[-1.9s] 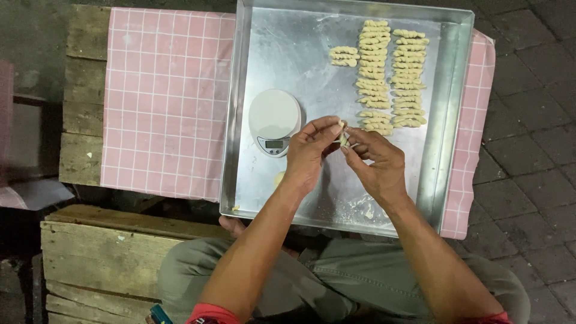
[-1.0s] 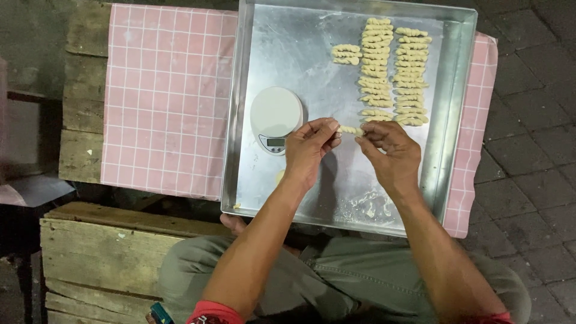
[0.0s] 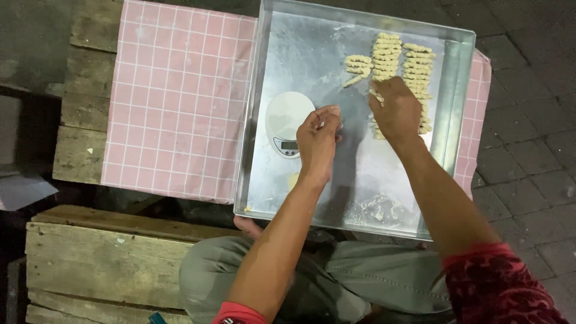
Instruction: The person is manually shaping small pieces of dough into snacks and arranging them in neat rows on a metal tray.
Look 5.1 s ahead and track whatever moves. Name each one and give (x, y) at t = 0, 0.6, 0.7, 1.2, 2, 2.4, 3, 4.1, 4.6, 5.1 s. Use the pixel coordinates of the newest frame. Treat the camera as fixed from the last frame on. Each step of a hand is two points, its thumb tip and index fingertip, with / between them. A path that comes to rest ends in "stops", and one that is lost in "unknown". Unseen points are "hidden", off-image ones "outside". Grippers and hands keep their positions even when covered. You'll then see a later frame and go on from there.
lump of dough: (293, 181) (293, 181) (293, 181) (293, 181) (293, 181) (293, 181) (293, 181) (336, 170) (343, 168) (318, 174)
left hand: (337, 113)/(338, 109) (340, 113)/(340, 112) (341, 114)/(341, 111) (325, 106)/(324, 100) (287, 195)/(283, 198) (279, 210)/(277, 214) (279, 207)/(278, 208) (329, 178)/(328, 160) (337, 177)/(341, 159) (312, 176)/(313, 164)
right hand: (372, 97)/(373, 84) (369, 80)/(369, 73) (368, 79)/(367, 73) (368, 81)/(370, 75) (369, 179)/(370, 172) (369, 173)/(368, 168) (367, 177)/(366, 170) (337, 176)/(341, 158) (345, 175)/(351, 164) (357, 165)/(356, 155)

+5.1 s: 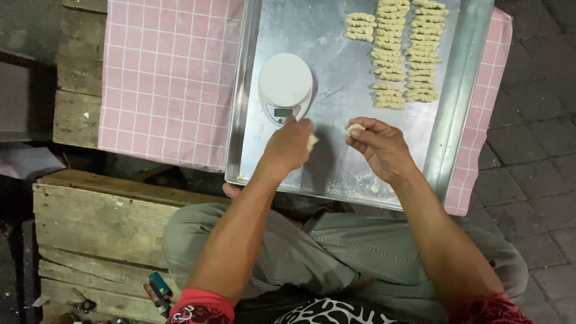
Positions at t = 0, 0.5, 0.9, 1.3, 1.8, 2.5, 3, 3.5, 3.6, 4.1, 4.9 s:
lump of dough: (311, 142) (301, 142) (292, 142) stops
small dough piece: (355, 130) (345, 128) (283, 78) (342, 98) (364, 112) (365, 115) (367, 115) (366, 118) (369, 114) (366, 118) (374, 116)
left hand: (306, 145)/(308, 133) (335, 129)/(339, 124) (278, 80)/(277, 75) (336, 102)/(339, 96) (359, 108)/(357, 108) (359, 108)/(357, 104) (360, 113)/(361, 108) (360, 110)/(363, 117) (361, 108)/(364, 116) (359, 111)/(361, 113) (371, 111)/(367, 117)
right hand: (353, 132)/(353, 122) (342, 138)/(348, 125) (346, 129)/(351, 120) (352, 123)/(360, 109) (359, 122)/(371, 105) (366, 120)/(373, 109) (364, 121)/(371, 110) (367, 122)/(374, 111) (367, 119)/(376, 110) (365, 125)/(372, 110) (364, 117)/(372, 111)

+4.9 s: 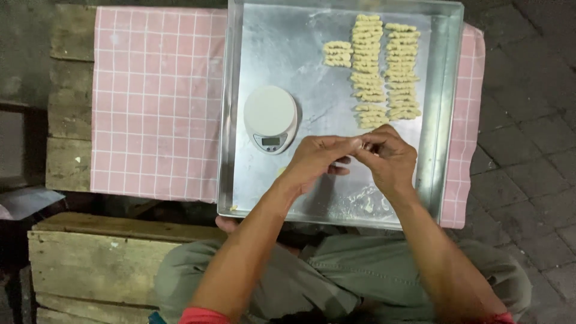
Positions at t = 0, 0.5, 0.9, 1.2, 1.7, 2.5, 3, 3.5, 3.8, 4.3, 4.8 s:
small dough piece: (362, 144) (357, 143) (354, 146) (347, 144) hidden hidden (345, 157) hidden hidden hidden hidden
left hand: (358, 142)/(356, 146) (347, 139)/(351, 141) (348, 138)/(349, 141) (359, 146)/(355, 153) (373, 154)/(390, 158) (355, 149)/(365, 154) (352, 159)/(354, 154) (350, 167)/(341, 137) (355, 132)/(334, 103) (362, 128)/(328, 96) (362, 99)/(324, 72)
right hand: (353, 145)/(360, 139) (352, 147)/(361, 129) (351, 152)/(358, 136) (348, 148)/(351, 137) (392, 177)/(382, 113) (348, 153)/(375, 118) (417, 118)/(448, 91) (445, 111)/(482, 116) (435, 119)/(478, 116) (429, 117)/(472, 116) (440, 115)/(475, 114)

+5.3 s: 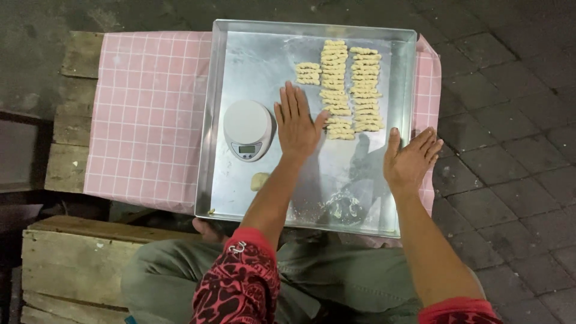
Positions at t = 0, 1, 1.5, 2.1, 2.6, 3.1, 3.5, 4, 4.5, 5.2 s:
small dough piece: hidden hidden hidden (310, 150) (317, 143) (319, 138) (315, 136) stops
left hand: (328, 111)/(297, 87) (331, 119)/(301, 92) (332, 122)/(306, 97) (299, 155)/(296, 146) (315, 153)/(314, 151) (309, 141)/(309, 141) (312, 139)/(312, 134) (314, 140)/(302, 133) (314, 140)/(310, 136) (310, 138)/(310, 133)
right hand: (393, 128)/(427, 129) (393, 129)/(425, 129) (394, 129)/(425, 130) (354, 149)/(354, 143) (316, 143)/(321, 145) (324, 139)/(326, 136) (318, 141)/(322, 137) (322, 144)/(321, 141) (318, 143)/(322, 134) (316, 143)/(320, 135)

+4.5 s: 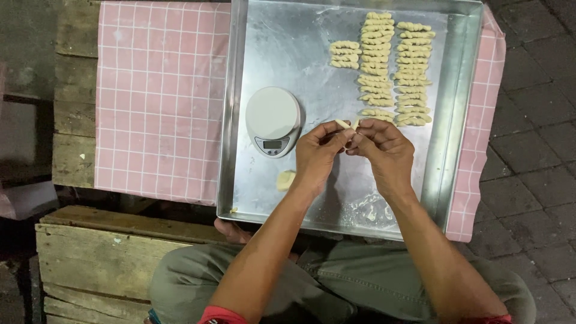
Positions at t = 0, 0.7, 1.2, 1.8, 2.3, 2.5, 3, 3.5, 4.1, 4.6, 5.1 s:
small dough piece: (349, 126) (353, 127) (349, 127) (350, 128) (351, 126) (349, 125) (348, 129) (352, 129) (357, 121) (337, 87) (344, 76)
left hand: (353, 133)/(347, 125) (349, 131)/(347, 123) (346, 129)/(338, 118) (349, 126)/(344, 115) (347, 124)/(343, 120) (348, 123)/(344, 119) (339, 123)/(340, 112) (337, 122)/(335, 116) (330, 113)/(332, 110) (324, 110)/(327, 104) (326, 109)/(329, 103)
right hand: (357, 136)/(361, 124) (355, 135)/(359, 125) (354, 139)/(360, 123) (352, 138)/(357, 122) (352, 140)/(357, 118) (350, 140)/(353, 117) (357, 137)/(358, 124) (360, 134)/(363, 121) (362, 118)/(367, 110) (361, 93)/(369, 80) (367, 75)/(369, 68)

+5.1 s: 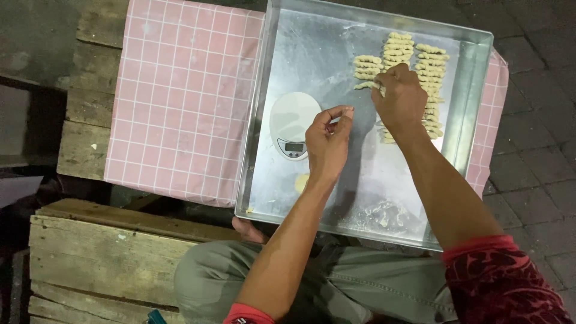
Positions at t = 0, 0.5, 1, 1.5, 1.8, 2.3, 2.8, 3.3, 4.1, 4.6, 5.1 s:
lump of dough: (301, 183) (301, 183) (315, 177) (328, 173) (334, 170) (354, 166) (347, 160) (353, 165) (334, 186) (331, 192) (331, 192)
small dough piece: hidden hidden hidden hidden hidden hidden (370, 158) (360, 164) (364, 154) (345, 148) (300, 120)
left hand: (348, 114)/(349, 109) (349, 115)/(350, 110) (350, 114)/(351, 109) (307, 185)/(306, 170) (332, 176)/(324, 159) (348, 172)/(355, 154) (351, 171)/(347, 154) (355, 174)/(355, 154) (329, 186)/(327, 172) (348, 153)/(338, 147) (296, 130)/(295, 117)
right hand: (377, 89)/(379, 83) (365, 84)/(370, 85) (383, 89)/(382, 92) (372, 181)/(370, 181) (357, 165)/(354, 161) (356, 168)/(361, 159) (374, 158)/(373, 150) (358, 164)/(362, 157) (372, 155)/(369, 147) (400, 148)/(362, 138) (396, 144)/(361, 146)

